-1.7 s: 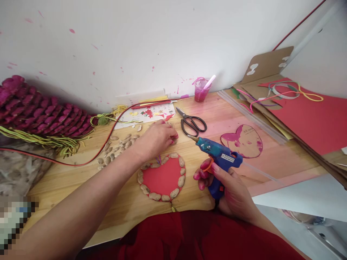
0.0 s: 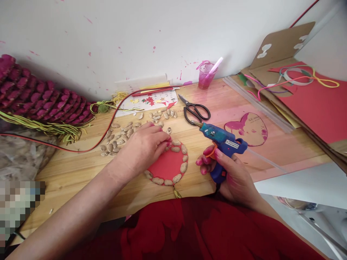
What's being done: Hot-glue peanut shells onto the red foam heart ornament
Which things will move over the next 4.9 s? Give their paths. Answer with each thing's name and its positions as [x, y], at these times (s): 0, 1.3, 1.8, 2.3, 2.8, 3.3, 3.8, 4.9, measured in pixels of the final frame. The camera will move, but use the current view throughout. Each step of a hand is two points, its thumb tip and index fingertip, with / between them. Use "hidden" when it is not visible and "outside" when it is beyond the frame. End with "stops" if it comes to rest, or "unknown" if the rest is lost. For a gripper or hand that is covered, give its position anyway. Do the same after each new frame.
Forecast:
blue hot glue gun: [223, 142] [220, 164] [197, 197] [192, 201] [191, 197] [191, 194] [190, 190] [184, 199]
peanut shell half: [169, 144] [157, 148] [132, 174] [125, 181] [124, 181] [126, 179] [125, 177] [118, 174]
left hand: [169, 142]/[168, 145] [157, 154]/[158, 153] [127, 181]/[135, 176] [117, 191]/[130, 183] [116, 193]/[129, 182] [118, 190]/[130, 182] [119, 188]/[129, 182] [113, 185]/[119, 179]
right hand: [214, 148]/[208, 151] [208, 175]/[195, 175] [178, 221]/[190, 251] [173, 225]/[182, 242] [171, 219]/[182, 237] [172, 215]/[184, 235] [172, 211]/[179, 225] [165, 220]/[173, 231]

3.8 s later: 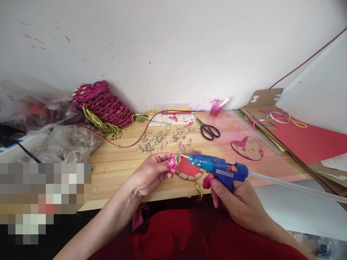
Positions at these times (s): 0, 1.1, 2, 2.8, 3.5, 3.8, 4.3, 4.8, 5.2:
blue hot glue gun: [220, 168] [216, 174] [217, 173] [230, 149] [227, 149] stops
peanut shell half: [178, 158] [174, 156] [173, 156] [195, 152] [198, 154] [198, 154] [198, 154] [198, 154] hidden
left hand: [178, 161]/[176, 164] [174, 159]/[171, 161] [174, 160]/[171, 162] [191, 151]/[194, 153] [193, 152]/[194, 156] [192, 153]/[193, 156] [192, 152]/[194, 156] [192, 161]/[200, 154] [191, 166]/[200, 155]
right hand: [210, 178]/[210, 194] [205, 185]/[208, 197] [206, 185]/[209, 198] [225, 150]/[220, 155] [222, 151]/[217, 156] stops

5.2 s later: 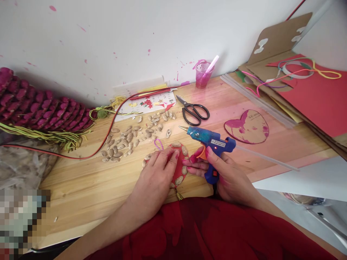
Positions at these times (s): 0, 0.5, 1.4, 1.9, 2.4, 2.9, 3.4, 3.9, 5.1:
blue hot glue gun: [213, 141] [213, 141] [212, 142] [212, 143] [212, 143] [213, 143] [209, 143] [217, 145] [216, 149]
left hand: [170, 168]/[181, 151] [172, 167]/[180, 152] [178, 170]/[180, 155] [180, 171]/[180, 160] [180, 171]/[179, 162] [179, 170]/[178, 160] [178, 167]/[179, 159] [159, 162]/[173, 151] [106, 150]/[112, 146]
right hand: [204, 148]/[200, 153] [204, 148]/[199, 152] [202, 149]/[198, 151] [201, 150]/[200, 150] [203, 148]/[198, 150] [203, 150]/[199, 152] [199, 150]/[198, 153] [208, 150]/[203, 154] [202, 158]/[202, 153]

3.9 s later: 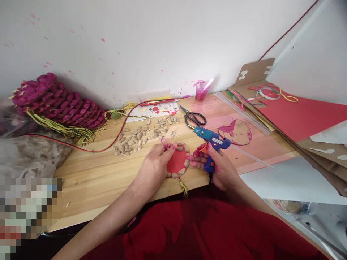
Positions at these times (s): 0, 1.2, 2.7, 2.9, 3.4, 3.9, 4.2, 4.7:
left hand: [166, 155]/[178, 147] [122, 143]/[126, 141] [119, 131]/[125, 132] [116, 130]/[125, 130] [120, 125]/[122, 130] [132, 127]/[136, 131] [140, 129]/[145, 131] [152, 125]/[158, 126]
right hand: [206, 143]/[202, 148] [203, 148]/[201, 148] [202, 148]/[201, 150] [201, 148]/[201, 150] [201, 148]/[202, 149] [204, 146]/[201, 150] stops

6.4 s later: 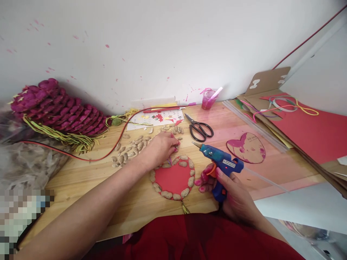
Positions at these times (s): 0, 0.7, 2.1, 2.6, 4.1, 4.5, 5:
blue hot glue gun: [222, 161] [223, 161] [199, 149] [223, 166] [231, 159] stops
red foam heart ornament: [173, 178] [173, 178] [174, 177] [176, 185] [174, 182] stops
left hand: [176, 148]/[177, 148] [171, 142]/[175, 143] [160, 204]/[167, 194] [167, 205]/[164, 176] [163, 143]/[167, 144] [172, 142]/[172, 145] [170, 160]/[169, 162]
right hand: [215, 168]/[208, 170] [216, 168]/[208, 171] [194, 153]/[191, 151] [215, 173]/[209, 170] [226, 164]/[217, 169] stops

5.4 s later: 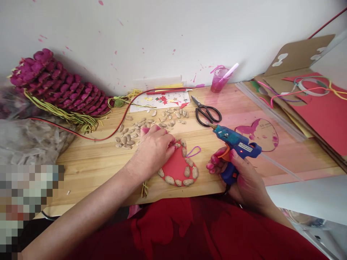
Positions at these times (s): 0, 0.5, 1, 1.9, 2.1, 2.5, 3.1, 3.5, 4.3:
blue hot glue gun: [239, 144] [237, 145] [236, 144] [237, 144] [236, 144] [235, 145] [239, 173] [215, 193] [203, 185]
peanut shell half: [177, 145] [176, 145] [176, 145] [177, 145] [177, 146] [178, 146] [160, 155] [148, 170] [146, 167]
left hand: [174, 146]/[171, 147] [163, 136]/[161, 142] [167, 140]/[169, 144] [170, 145]/[171, 146] [173, 144]/[172, 146] [173, 145]/[172, 149] [157, 157]/[158, 160] [142, 171]/[149, 174] [141, 168]/[146, 172]
right hand: [230, 149]/[220, 154] [229, 149]/[220, 154] [230, 150]/[220, 154] [229, 150]/[220, 155] [228, 150]/[219, 155] [227, 151]/[217, 155] [232, 188]/[216, 203] [203, 214]/[201, 231] [190, 201]/[195, 221]

